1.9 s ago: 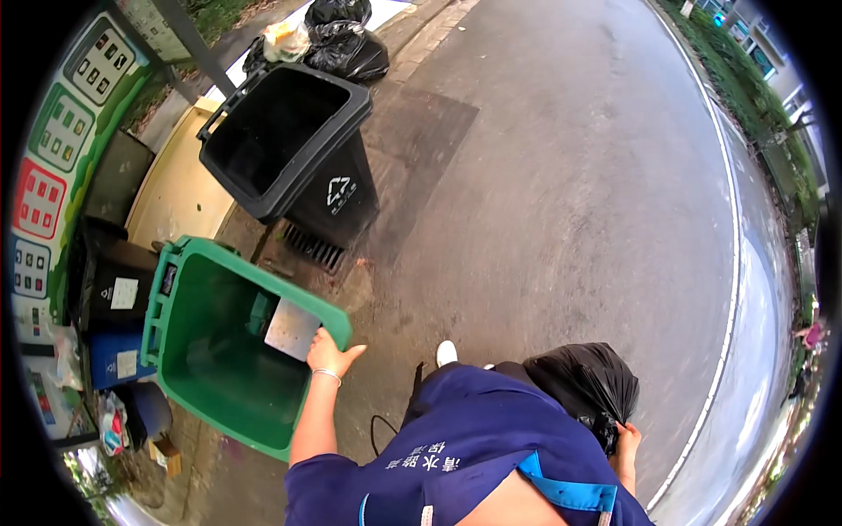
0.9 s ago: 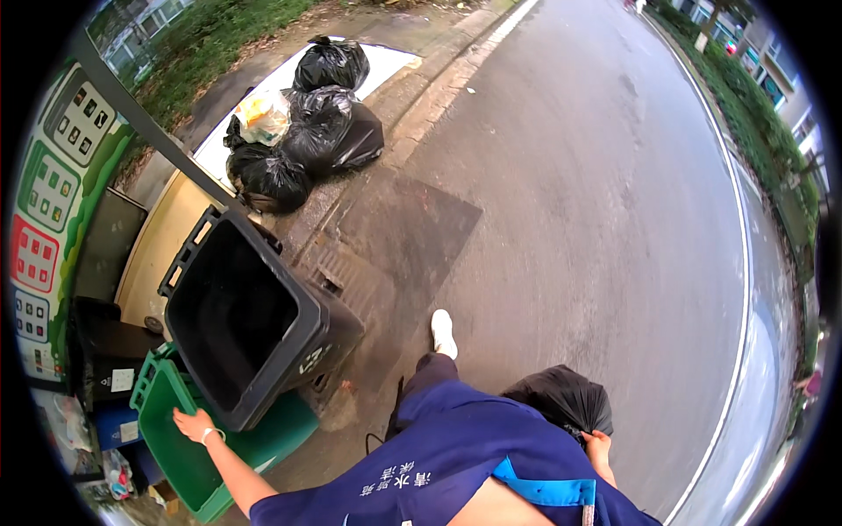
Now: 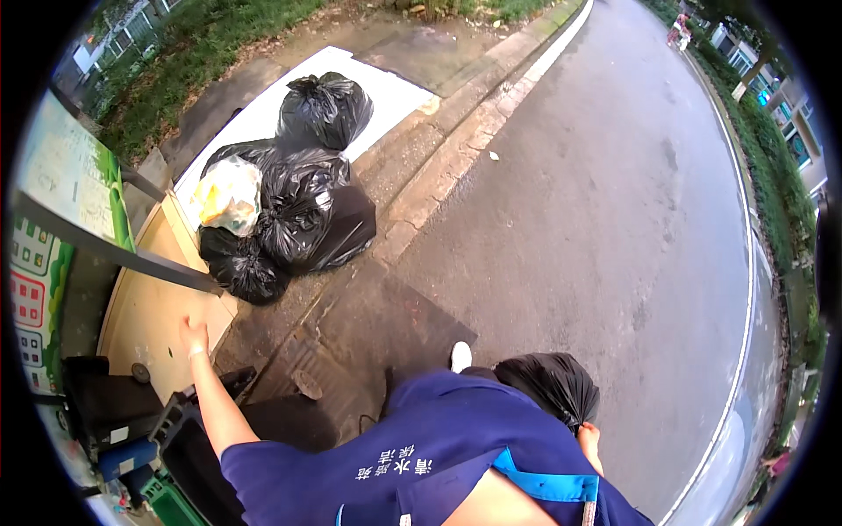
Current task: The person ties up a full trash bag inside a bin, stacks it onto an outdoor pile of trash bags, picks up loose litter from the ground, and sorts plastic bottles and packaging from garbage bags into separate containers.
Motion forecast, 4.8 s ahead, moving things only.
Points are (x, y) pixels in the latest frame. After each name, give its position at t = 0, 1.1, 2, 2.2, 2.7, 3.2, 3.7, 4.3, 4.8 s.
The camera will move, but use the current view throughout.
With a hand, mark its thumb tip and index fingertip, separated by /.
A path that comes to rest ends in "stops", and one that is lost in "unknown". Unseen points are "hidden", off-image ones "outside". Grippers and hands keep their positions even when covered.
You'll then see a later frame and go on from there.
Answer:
tied black trash bag: (553, 388) (535, 214) (371, 159) (383, 179) (383, 173) (372, 162) (362, 151) (362, 151) hidden
left hand: (200, 322)/(186, 314) (266, 230)/(256, 232) (338, 311)/(336, 314) (378, 306)/(375, 311) (404, 283)/(401, 294) (475, 276)/(478, 287) (402, 359)/(397, 371) (220, 446)/(216, 462) (155, 455)/(154, 467)
right hand: (576, 424)/(578, 420) (547, 166)/(550, 166) (350, 98)/(353, 82) (368, 135)/(390, 134) (347, 136)/(360, 144) (379, 144)/(385, 142) (351, 211)/(353, 209) (232, 277)/(232, 278) (160, 312)/(160, 312)

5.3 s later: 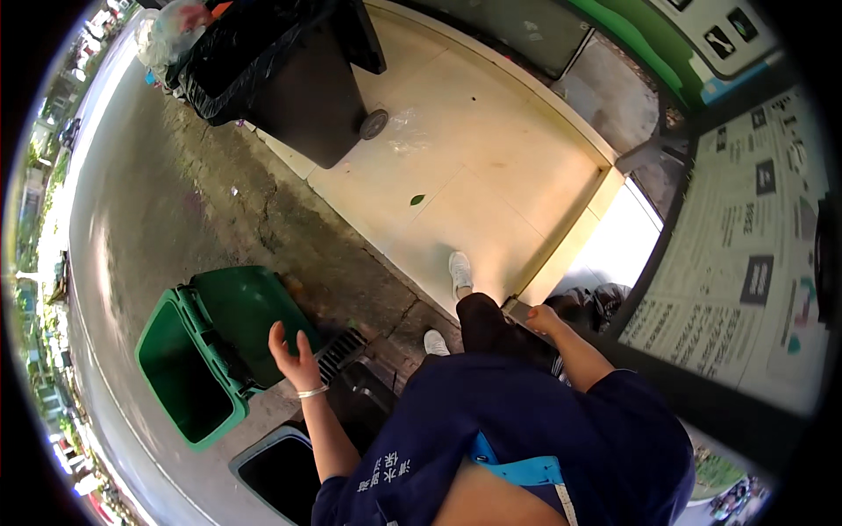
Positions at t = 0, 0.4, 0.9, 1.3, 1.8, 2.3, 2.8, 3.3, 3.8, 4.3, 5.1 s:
small green leaf: (417, 200) (417, 200) (417, 200) (417, 200) (408, 208) (352, 189) (362, 203) (364, 215) hidden hidden hidden
clear plastic wrapper: (407, 131) (407, 131) (407, 131) (407, 131) (407, 131) (404, 144) (351, 157) (366, 179) (371, 216) (250, 226) (233, 46)
left hand: (300, 334)/(279, 323) (315, 254)/(298, 242) (367, 220)/(364, 213) (418, 214)/(412, 197) (411, 214)/(411, 213) (357, 188)/(352, 191) (364, 200)/(362, 203) (365, 211)/(363, 213) (358, 223)/(361, 220) (235, 244)/(242, 229) (186, 83)/(183, 74)
right hand: (525, 323)/(528, 315) (496, 232)/(503, 219) (468, 157)/(480, 146) (474, 117)/(482, 108) (469, 108)/(469, 108) (406, 155)/(399, 144) (353, 162)/(346, 160) (366, 190)/(363, 189) (355, 213)/(353, 218) (258, 235)/(242, 227) (228, 54)/(229, 47)

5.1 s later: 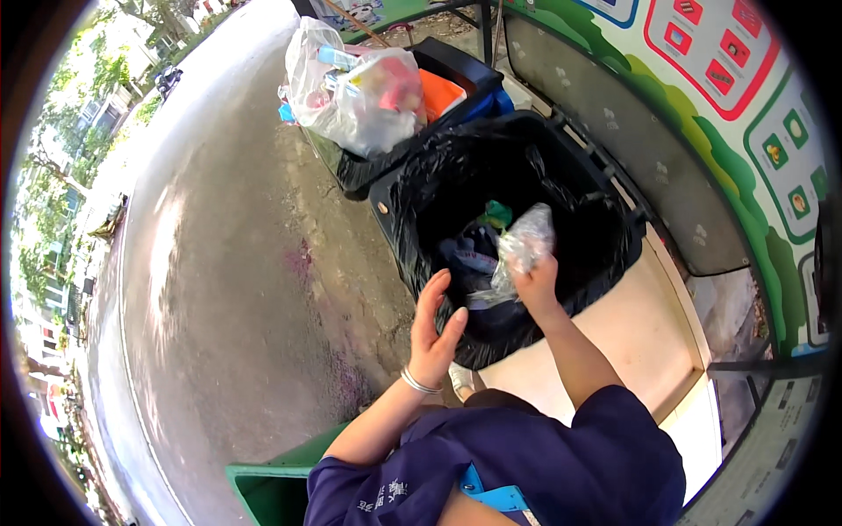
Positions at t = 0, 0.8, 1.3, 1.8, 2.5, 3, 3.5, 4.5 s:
clear plastic wrapper: (522, 247) (477, 238) stops
translucent bag of bottles and cans: (358, 95) (359, 107) (358, 94) (325, 68) (292, 43) (353, 91) (342, 85) (332, 71)
orange and white tote bag: (441, 95) (441, 95) (441, 95) (441, 95) (441, 95) (421, 132) (422, 133) (394, 92)
left hand: (462, 313)/(447, 276) (328, 65)/(292, 30) (299, 10)/(297, 10) unknown
right hand: (512, 258)/(516, 245) (530, 253)/(539, 246) (559, 223)/(562, 221) (440, 121)/(440, 117) (398, 103)/(398, 100) (401, 151)/(430, 136) (418, 147)/(422, 148) (411, 85)/(414, 83)

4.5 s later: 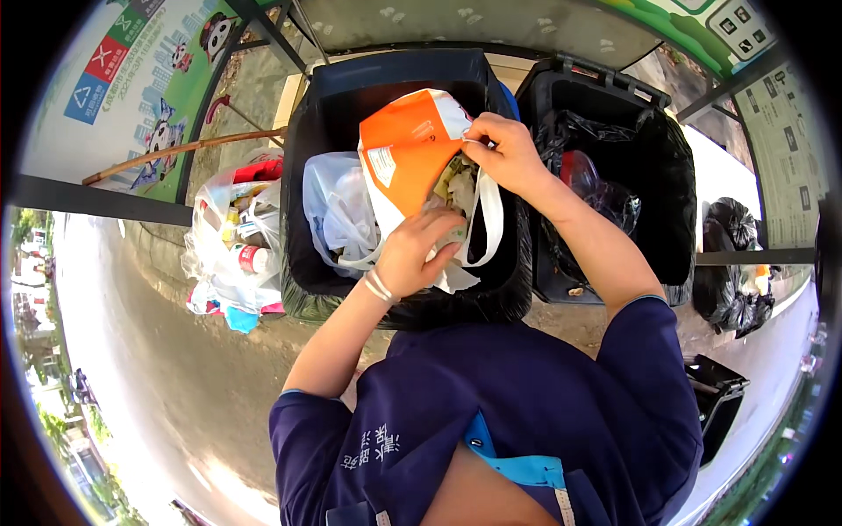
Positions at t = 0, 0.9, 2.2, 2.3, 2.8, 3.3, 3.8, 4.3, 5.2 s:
orange and white tote bag: (424, 171) (432, 170) (418, 189) stops
clear water bottle with green and white label: hidden hidden (457, 163) (454, 217) (431, 225) (439, 199) (420, 223) (369, 243) (239, 442)
left hand: (454, 259)/(459, 219) (387, 204)/(394, 191) (463, 228)/(439, 163) (440, 260)/(456, 214) (433, 263)/(421, 226) (418, 237)/(414, 215) (381, 249)/(384, 244) (356, 282)/(350, 267) (259, 455)/(256, 448)
right hand: (472, 146)/(475, 139) (410, 150)/(407, 140) (488, 81)/(509, 86) (495, 101)/(496, 116) (471, 220)/(450, 183) (448, 166)/(458, 162) (411, 232)/(421, 213) (363, 252)/(369, 235) (266, 450)/(259, 444)

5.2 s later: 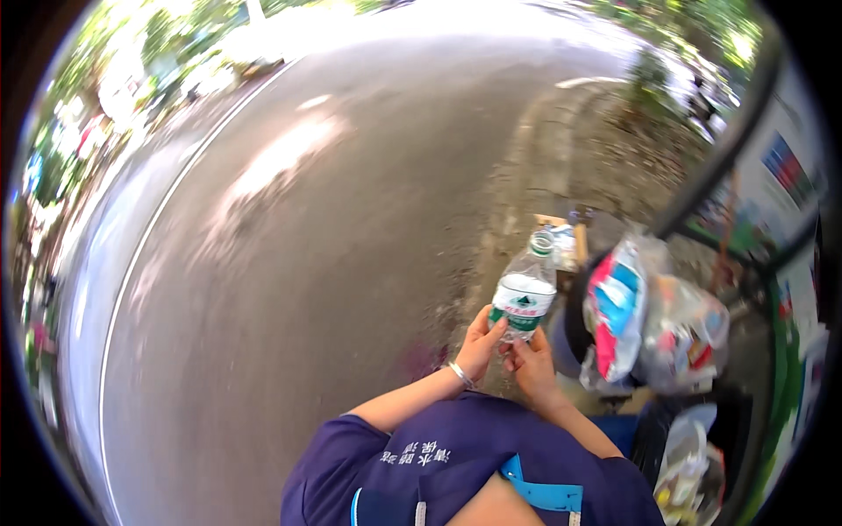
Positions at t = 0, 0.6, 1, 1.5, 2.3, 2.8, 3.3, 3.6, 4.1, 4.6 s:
clear water bottle with green and white label: (525, 292) (380, 214) (404, 158) (507, 133) (600, 104) (641, 87) (668, 72) (668, 66) (668, 75) (628, 77)
left hand: (505, 319)/(507, 311) (384, 217)/(375, 213) (387, 174)/(386, 166) (408, 146)/(408, 146) (436, 139)/(436, 139) (509, 90)/(508, 90) (531, 87)/(529, 87) (552, 82)/(550, 83) (567, 76)/(566, 77) (627, 78)/(629, 83)
right hand: (516, 337)/(517, 322) (400, 239)/(397, 237) (415, 177)/(413, 175) (502, 145)/(499, 148) (601, 109)/(599, 112) (645, 88)/(645, 92) (669, 73)/(673, 72) (671, 67)/(672, 66) (668, 76)/(672, 78) (624, 74)/(619, 76)

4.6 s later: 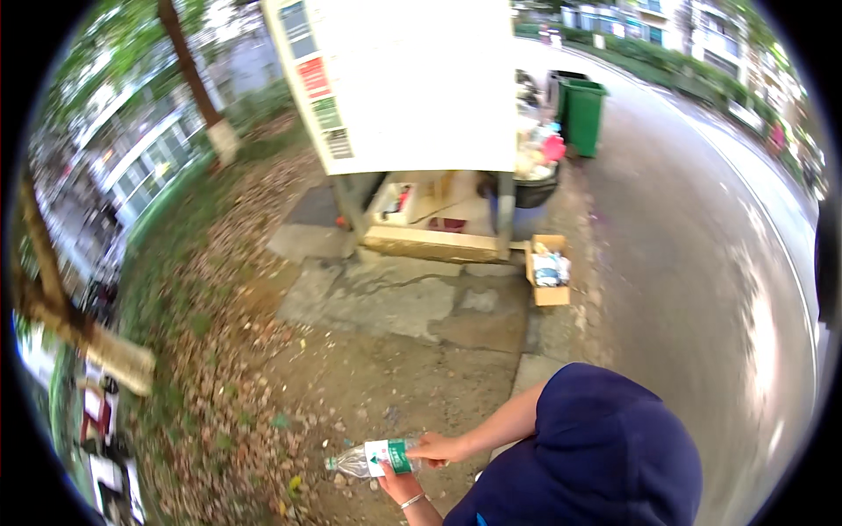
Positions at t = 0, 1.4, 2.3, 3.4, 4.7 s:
translucent bag of bottles and cans: (530, 135) (530, 135) (530, 135) (519, 119) (510, 150)
clear water bottle with green and white label: (378, 459) (694, 276) (691, 213) (611, 135) hidden
green bottle cap: hidden (713, 296) (703, 210) (624, 133) hidden
left hand: (381, 463)/(377, 454) (693, 279)/(694, 275) (686, 214)/(685, 211) (554, 101)/(548, 98) (526, 95)/(523, 97)
right hand: (405, 450)/(418, 457) (715, 285)/(709, 291) (701, 211)/(696, 211) (622, 135)/(619, 132) (528, 127)/(523, 128)

